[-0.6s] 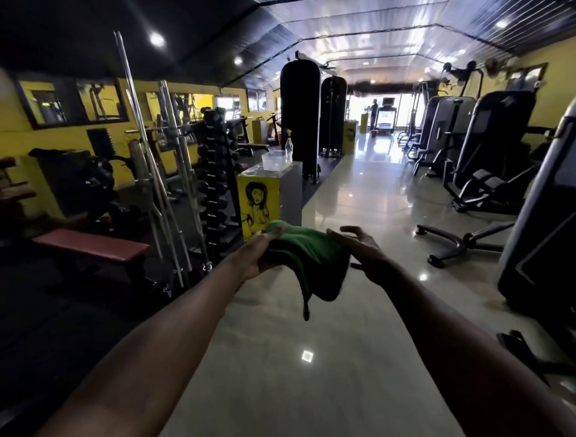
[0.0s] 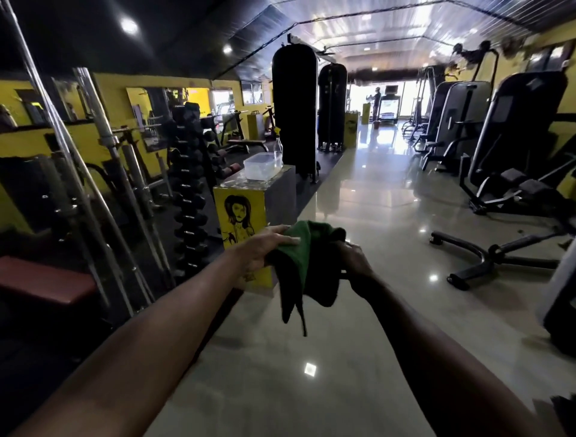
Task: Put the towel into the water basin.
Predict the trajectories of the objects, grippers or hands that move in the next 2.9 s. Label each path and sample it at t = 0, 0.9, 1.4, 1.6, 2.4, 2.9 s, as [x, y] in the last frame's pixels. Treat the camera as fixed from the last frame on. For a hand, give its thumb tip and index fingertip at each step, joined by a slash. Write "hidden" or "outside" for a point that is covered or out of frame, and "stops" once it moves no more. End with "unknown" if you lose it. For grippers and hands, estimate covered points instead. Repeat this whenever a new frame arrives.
green and black towel: [307, 261] [304, 171] [310, 165] [314, 159] [282, 149] [271, 149]
left hand: [300, 242]/[303, 237] [301, 162]/[302, 163] [302, 151]/[298, 153] [307, 151]/[298, 143] [273, 140]/[274, 143] [261, 147]/[259, 143]
right hand: [332, 245]/[326, 247] [325, 154]/[324, 148] [323, 156]/[325, 146] [325, 153]/[323, 143] [290, 138]/[290, 143] [274, 143]/[276, 142]

